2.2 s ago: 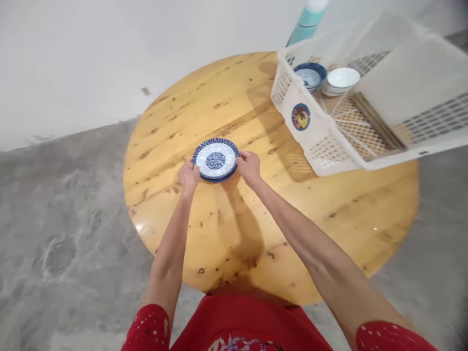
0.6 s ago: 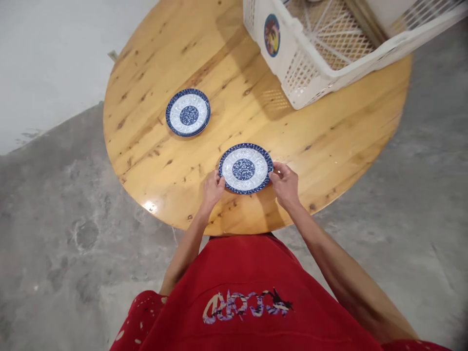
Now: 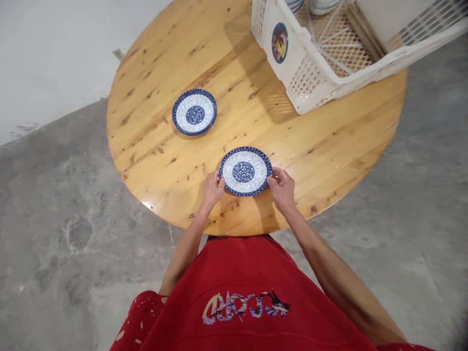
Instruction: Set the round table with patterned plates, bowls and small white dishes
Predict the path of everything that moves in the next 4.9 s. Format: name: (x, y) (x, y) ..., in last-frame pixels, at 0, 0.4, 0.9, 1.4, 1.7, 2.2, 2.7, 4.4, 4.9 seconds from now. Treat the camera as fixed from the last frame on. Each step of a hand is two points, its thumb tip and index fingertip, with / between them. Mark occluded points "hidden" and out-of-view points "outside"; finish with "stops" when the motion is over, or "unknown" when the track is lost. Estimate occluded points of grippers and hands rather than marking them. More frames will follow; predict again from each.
blue and white patterned plate: (195, 113) (195, 113) (195, 113) (195, 113) (195, 113) (195, 113) (195, 113) (185, 111) (159, 159)
left hand: (222, 179)/(222, 182) (219, 178)/(218, 181) (201, 190)/(203, 193) (203, 190)/(205, 192) (197, 196)/(199, 197) (198, 211)/(201, 211) (201, 208)/(204, 209) (166, 109)/(159, 111) (146, 152)/(146, 153)
right hand: (267, 178)/(266, 172) (263, 179)/(262, 172) (293, 199)/(294, 199) (279, 225)/(280, 223) (261, 229)/(261, 227) (268, 232)/(267, 228) (271, 193)/(271, 190) (204, 124)/(208, 126) (168, 169)/(175, 173)

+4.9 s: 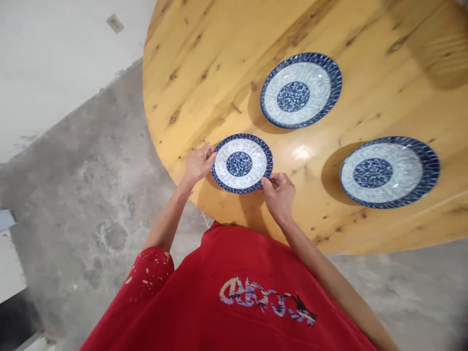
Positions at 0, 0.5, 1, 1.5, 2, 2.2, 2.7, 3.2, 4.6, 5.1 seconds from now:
blue and white patterned plate: (241, 164) (232, 155) (231, 153) (231, 151) (228, 147) stops
left hand: (214, 154)/(213, 156) (208, 144)/(207, 147) (208, 140)/(208, 143) (208, 138)/(208, 141) (183, 193)/(187, 193) (184, 215)/(187, 214) (184, 233)/(187, 229) (142, 208)/(146, 205) (235, 78)/(234, 85) unknown
right hand: (262, 177)/(267, 179) (253, 169)/(256, 171) (249, 166)/(254, 169) (246, 163)/(252, 168) (306, 245)/(299, 240) (302, 267)/(296, 259) (282, 277)/(275, 264) (206, 244)/(207, 240) unknown

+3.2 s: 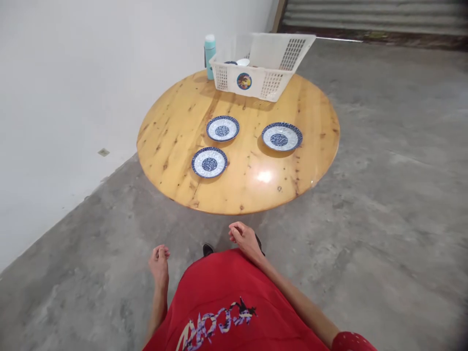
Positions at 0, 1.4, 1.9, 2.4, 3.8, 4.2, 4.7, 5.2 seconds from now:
blue and white patterned plate: (222, 129) (222, 129) (226, 133) (218, 121) (178, 129) stops
left hand: (160, 247)/(162, 246) (196, 134)/(197, 138) unknown

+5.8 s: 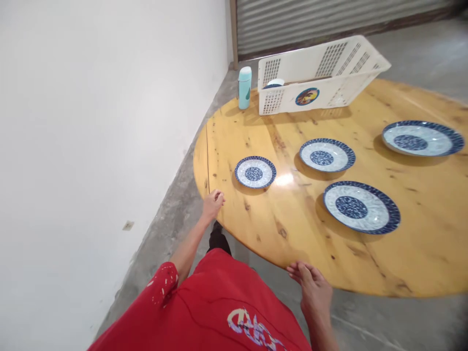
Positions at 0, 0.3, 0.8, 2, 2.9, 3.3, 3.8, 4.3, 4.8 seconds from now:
left hand: (222, 195)/(223, 197) (230, 171)/(230, 173) (240, 165)/(236, 170) (237, 164)/(233, 168) (237, 165)/(231, 170) (229, 161)/(224, 168) (224, 169)/(222, 174) (227, 168)/(224, 174) (231, 168)/(228, 173)
right hand: (297, 261)/(297, 263) (275, 213)/(277, 217) (262, 186)/(260, 189) (256, 185)/(252, 186) (256, 183)/(252, 187) (272, 190)/(265, 199) (277, 198)/(275, 205) (306, 202)/(302, 207) (357, 215)/(353, 219)

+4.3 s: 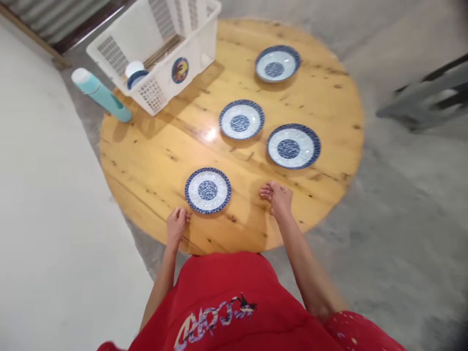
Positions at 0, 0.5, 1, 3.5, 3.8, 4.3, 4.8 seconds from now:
blue and white patterned plate: (241, 121) (241, 121) (241, 121) (157, 162) (151, 165) (148, 164) (145, 161)
left hand: (185, 209)/(188, 215) (189, 205)/(190, 211) (188, 207)/(189, 212) (140, 167)/(144, 170) (135, 165)/(139, 168) (122, 165)/(126, 167) (131, 167)/(133, 170)
right hand: (270, 179)/(269, 184) (299, 159)/(299, 163) (298, 162)/(301, 164) unknown

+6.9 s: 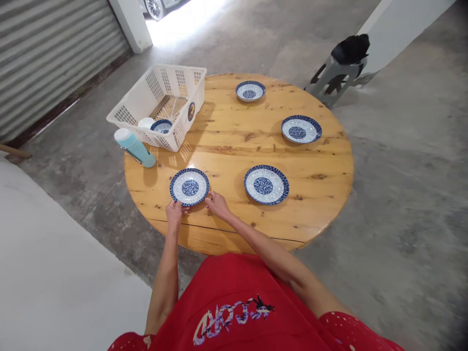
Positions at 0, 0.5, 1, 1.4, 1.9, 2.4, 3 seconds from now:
blue and white patterned plate: (265, 185) (265, 185) (265, 185) (265, 185) (273, 188) stops
left hand: (181, 201)/(182, 202) (182, 200)/(183, 201) (189, 208)/(192, 210) (243, 201)/(244, 205) (261, 199)/(260, 204) (247, 230)/(247, 234) (252, 229)/(254, 228)
right hand: (207, 200)/(204, 195) (237, 211)/(236, 212) (290, 223)/(289, 224) (296, 189)/(293, 191) (289, 193)/(291, 198) (334, 203)/(329, 205) (357, 234)/(351, 233)

